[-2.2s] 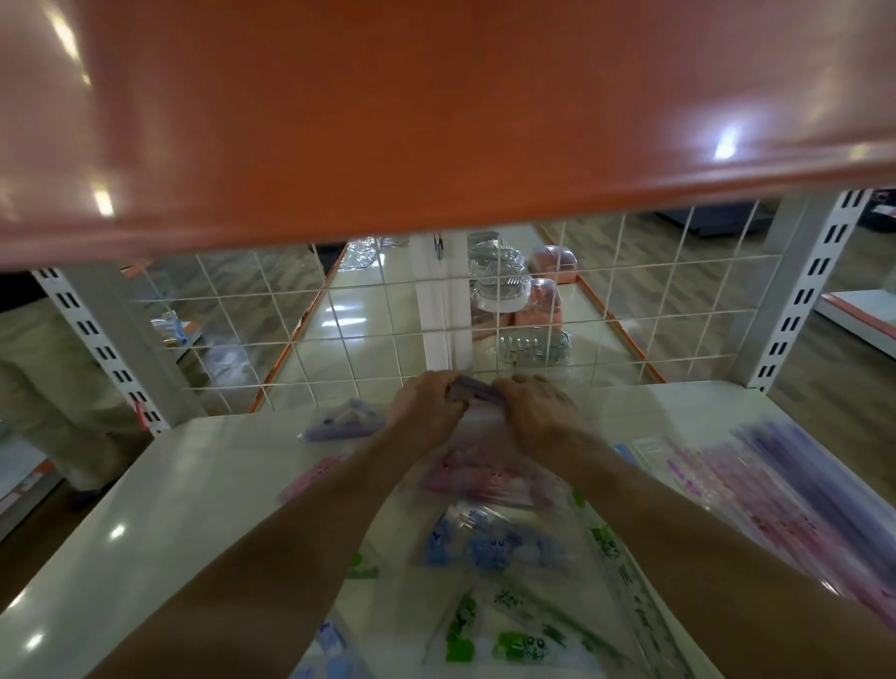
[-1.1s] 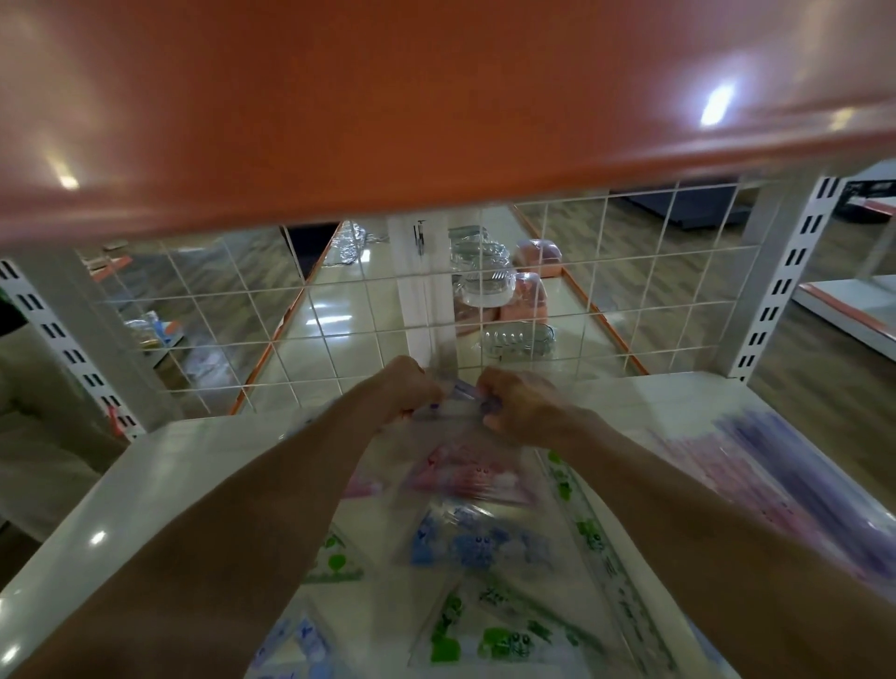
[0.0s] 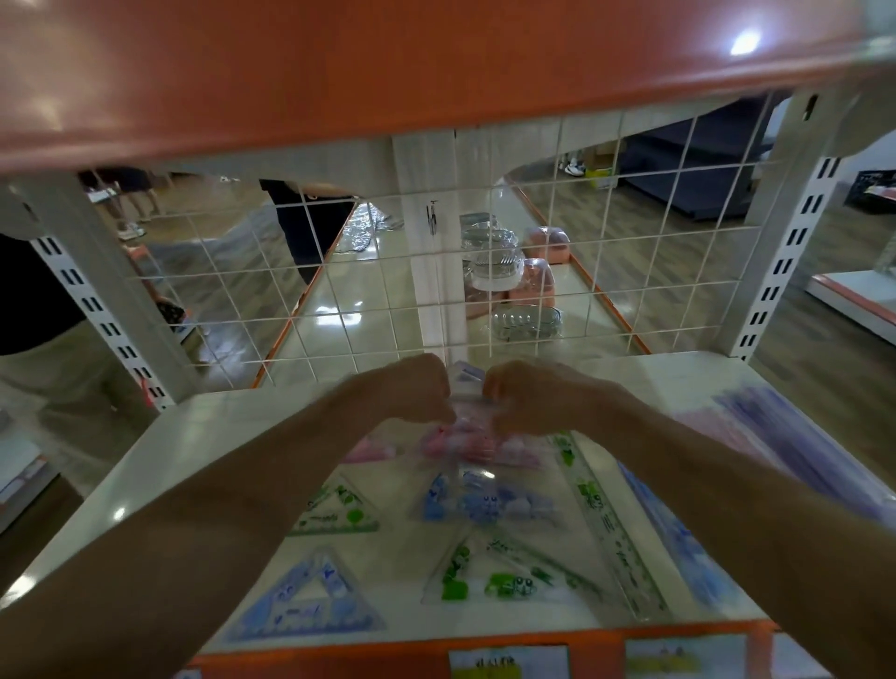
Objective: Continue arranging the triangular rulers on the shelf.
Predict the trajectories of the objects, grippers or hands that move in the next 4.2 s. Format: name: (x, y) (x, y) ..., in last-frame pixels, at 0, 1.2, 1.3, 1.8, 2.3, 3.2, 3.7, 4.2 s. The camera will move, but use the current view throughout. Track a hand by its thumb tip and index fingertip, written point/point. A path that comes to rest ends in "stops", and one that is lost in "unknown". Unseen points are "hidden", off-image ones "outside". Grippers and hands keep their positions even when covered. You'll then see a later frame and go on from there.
stack of pink triangular rulers: (473, 442) (469, 433) (471, 415) (484, 425) (493, 431) (469, 431) stops
left hand: (458, 403)/(440, 396) (452, 421)/(450, 408) (456, 412)/(453, 386) (473, 392)/(476, 398) (459, 386)/(462, 388) (452, 434)/(437, 383) (454, 435)/(446, 423) (448, 438)/(439, 434)
right hand: (491, 422)/(486, 403) (476, 442)/(486, 426) (486, 418)/(484, 415) (476, 427)/(476, 427) (482, 425)/(479, 427) (496, 428)/(486, 417) (496, 433)/(497, 424) (490, 454)/(483, 426)

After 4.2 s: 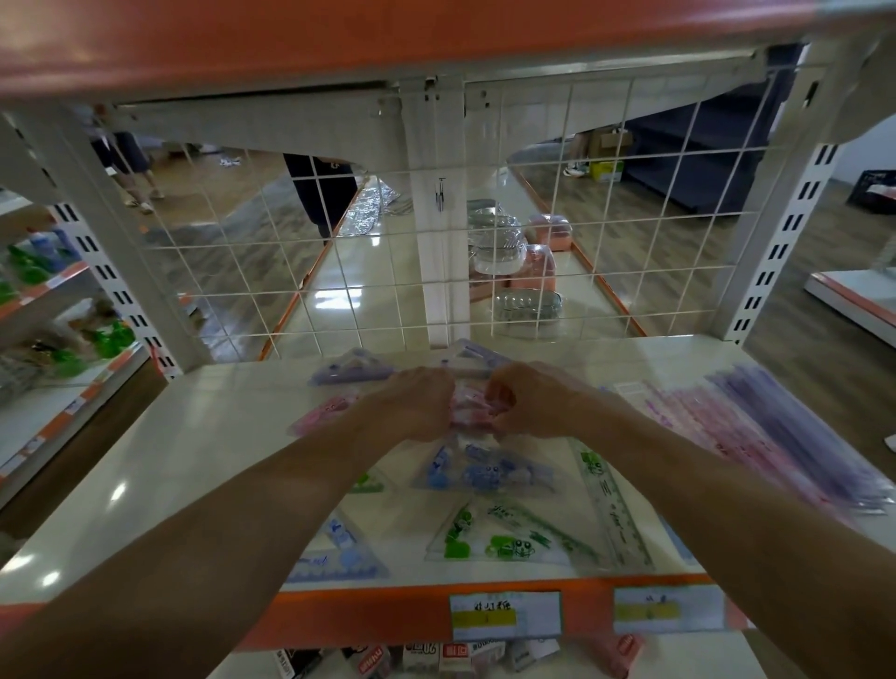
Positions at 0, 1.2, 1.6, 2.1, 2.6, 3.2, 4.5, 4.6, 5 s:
stack of pink triangular rulers: (472, 403) (486, 415) stops
left hand: (451, 409)/(442, 405) (455, 440)/(445, 448) (460, 440)/(454, 442) (475, 445)/(469, 441) (467, 432)/(464, 429) (463, 437)/(460, 437) (458, 418)/(458, 411) (456, 427)/(458, 425) (458, 458)/(449, 444)
right hand: (490, 424)/(484, 398) (498, 470)/(508, 457) (496, 477)/(513, 469) (506, 493)/(511, 469) (507, 483)/(502, 444) (508, 478)/(510, 457) (507, 450)/(498, 423) (507, 451)/(501, 423) (504, 458)/(503, 440)

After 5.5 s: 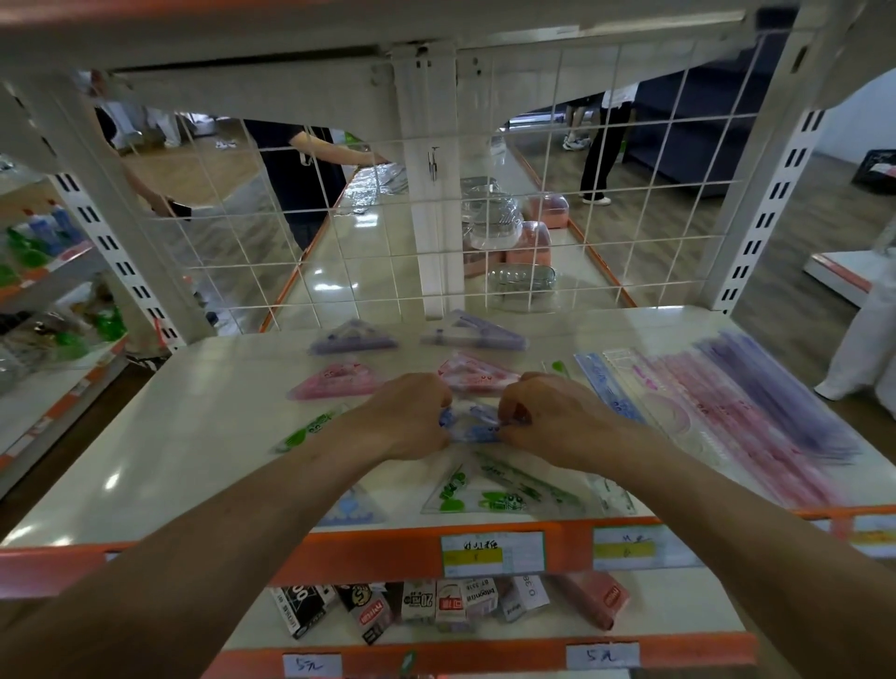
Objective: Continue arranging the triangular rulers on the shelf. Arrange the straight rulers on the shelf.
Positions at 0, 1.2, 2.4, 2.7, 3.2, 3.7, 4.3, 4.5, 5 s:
stack of blue triangular rulers: (473, 421) (483, 424) (483, 424) (481, 425) (474, 429) (489, 433) hidden hidden hidden
left hand: (449, 430)/(440, 419) (466, 490)/(467, 484) (464, 480)/(478, 443) (453, 428)/(460, 386) (445, 427)/(452, 405) (466, 390)/(473, 360) (699, 373)/(686, 379) (720, 369)/(719, 369) (710, 381)/(716, 379)
right hand: (492, 420)/(496, 414) (487, 483)/(525, 493) (526, 466)/(505, 462) (511, 421)/(491, 412) (507, 427)/(496, 418) (565, 383)/(550, 373) (782, 364)/(791, 339) (759, 379)/(778, 354) (760, 374)/(766, 351)

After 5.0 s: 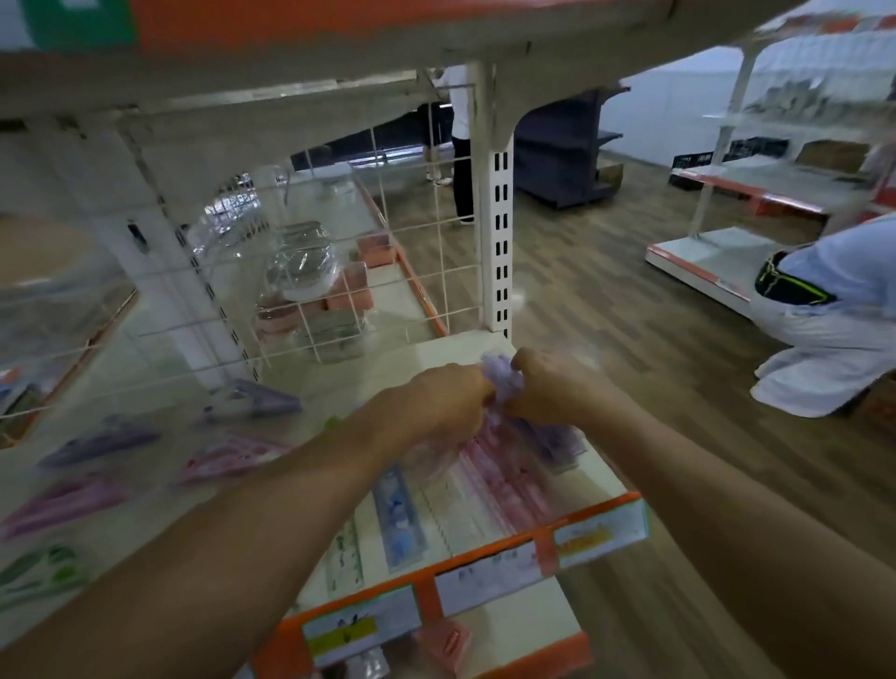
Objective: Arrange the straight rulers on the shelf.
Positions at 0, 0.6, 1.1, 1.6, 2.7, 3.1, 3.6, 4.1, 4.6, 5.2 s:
bunch of purple straight rulers: (532, 417) (535, 400) (526, 350) (519, 353) (535, 314) (530, 322) (537, 342) (533, 322) (508, 378) (519, 383)
left hand: (476, 408)/(489, 402) (480, 406)/(482, 412) (528, 316)/(515, 333) (534, 330)/(529, 338) (557, 261)/(539, 245) (555, 267)/(548, 262) (554, 293)/(555, 286) (517, 265)/(519, 278) (495, 345)/(487, 344) (486, 357)/(494, 350)
right hand: (501, 396)/(513, 371) (509, 406)/(525, 369) (539, 376)/(538, 333) (529, 363)/(525, 314) (522, 335)/(528, 340) (524, 342)/(515, 327) (529, 365)/(534, 359) (530, 341)/(534, 358) (525, 397)/(535, 378) (533, 400)/(541, 384)

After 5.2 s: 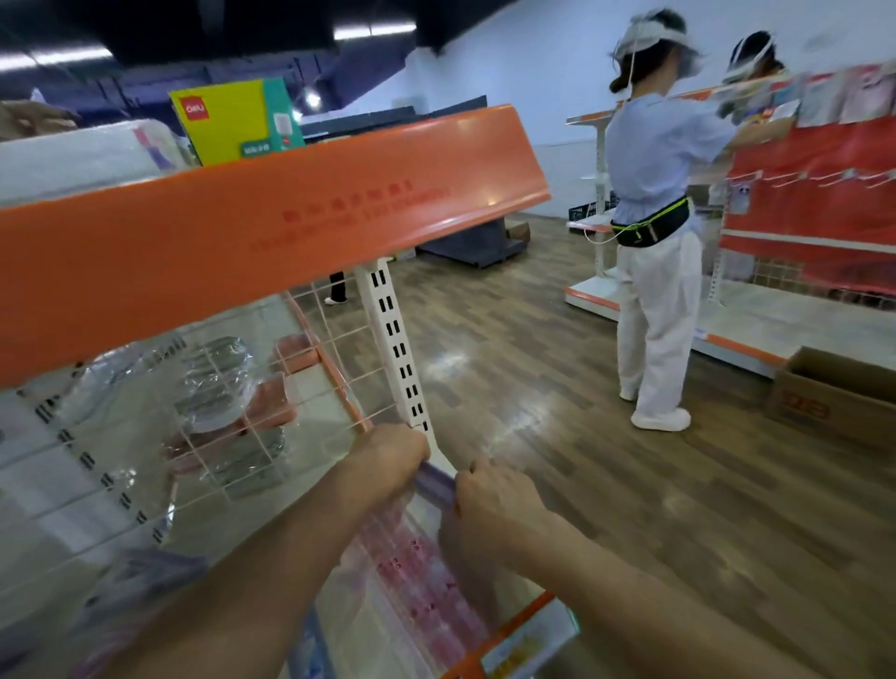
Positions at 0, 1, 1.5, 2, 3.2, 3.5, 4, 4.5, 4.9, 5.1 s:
bunch of purple straight rulers: (435, 486) (383, 466) (372, 469) (451, 514) (481, 543) stops
bunch of pink straight rulers: (420, 588) (420, 588) (420, 588) (420, 588) (420, 588) (420, 588) (379, 581) (387, 580) (385, 577) (379, 573)
left hand: (403, 461)/(413, 449) (342, 470)/(349, 469) (332, 480)/(339, 478) (422, 474)/(440, 465) (452, 494)/(452, 465) (392, 459)/(395, 466) (346, 493)/(346, 503) (389, 477)/(369, 489) (377, 488)/(372, 493) (399, 469)/(377, 474)
right hand: (449, 502)/(458, 480) (430, 391)/(428, 400) (409, 450)/(404, 459) (488, 540)/(491, 545) (507, 562)/(509, 564) (507, 511)/(503, 527) (392, 583)/(406, 581) (402, 582)/(408, 577) (425, 563)/(399, 556) (407, 558)/(381, 542)

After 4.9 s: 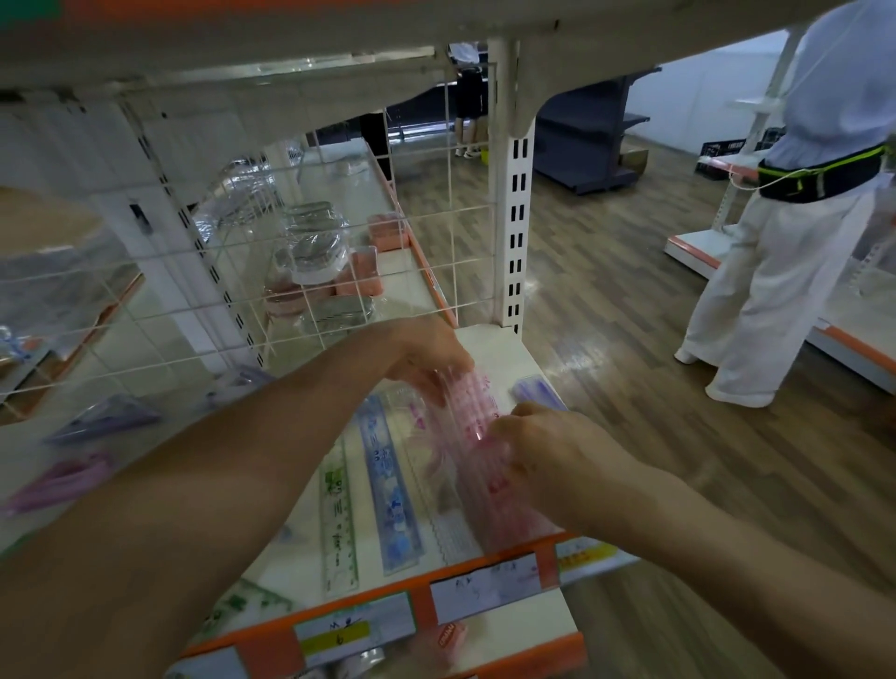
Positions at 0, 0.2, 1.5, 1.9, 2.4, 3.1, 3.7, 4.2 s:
bunch of pink straight rulers: (482, 445) (483, 439) (469, 341) (467, 329) (516, 322) (558, 309) (499, 352) (493, 349)
left hand: (470, 370)/(462, 374) (499, 357)/(472, 357) (478, 238)/(474, 214) (486, 210)/(491, 240) (533, 310)/(546, 316) (530, 327)/(525, 331) (468, 351)/(473, 358) (466, 353)/(482, 349)
right hand: (512, 447)/(484, 435) (498, 437)/(472, 417) (451, 311)/(454, 311) (459, 298)/(463, 306) (526, 299)/(517, 299) (575, 311)/(574, 284) (521, 353)/(521, 347) (525, 332)/(514, 330)

